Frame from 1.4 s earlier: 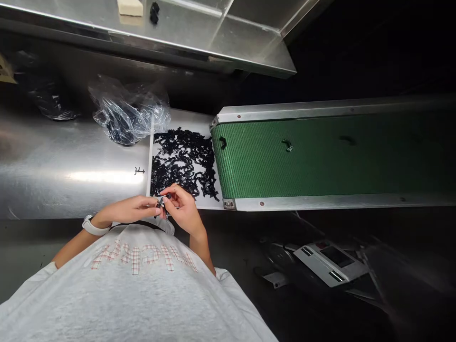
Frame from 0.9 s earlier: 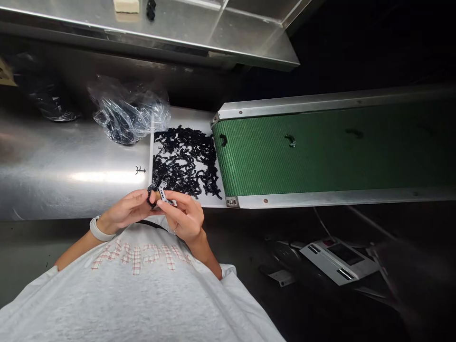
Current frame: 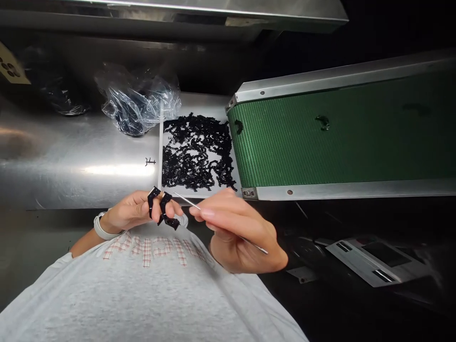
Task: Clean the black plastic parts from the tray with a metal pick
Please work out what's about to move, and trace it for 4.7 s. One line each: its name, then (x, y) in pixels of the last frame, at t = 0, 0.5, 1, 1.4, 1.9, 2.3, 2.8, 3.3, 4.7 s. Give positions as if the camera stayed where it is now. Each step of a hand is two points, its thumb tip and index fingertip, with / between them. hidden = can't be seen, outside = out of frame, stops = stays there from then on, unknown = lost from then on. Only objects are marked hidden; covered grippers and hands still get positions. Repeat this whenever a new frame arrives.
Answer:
thin metal pick: (218, 222) (211, 229) (205, 235) (199, 238) (200, 235) (198, 231) (200, 229) stops
left hand: (149, 204)/(151, 227) (153, 212)/(160, 236) (157, 213)/(165, 237) (157, 211)/(168, 234) (159, 212)/(171, 232) (159, 211)/(170, 231) (160, 215)/(169, 231) stops

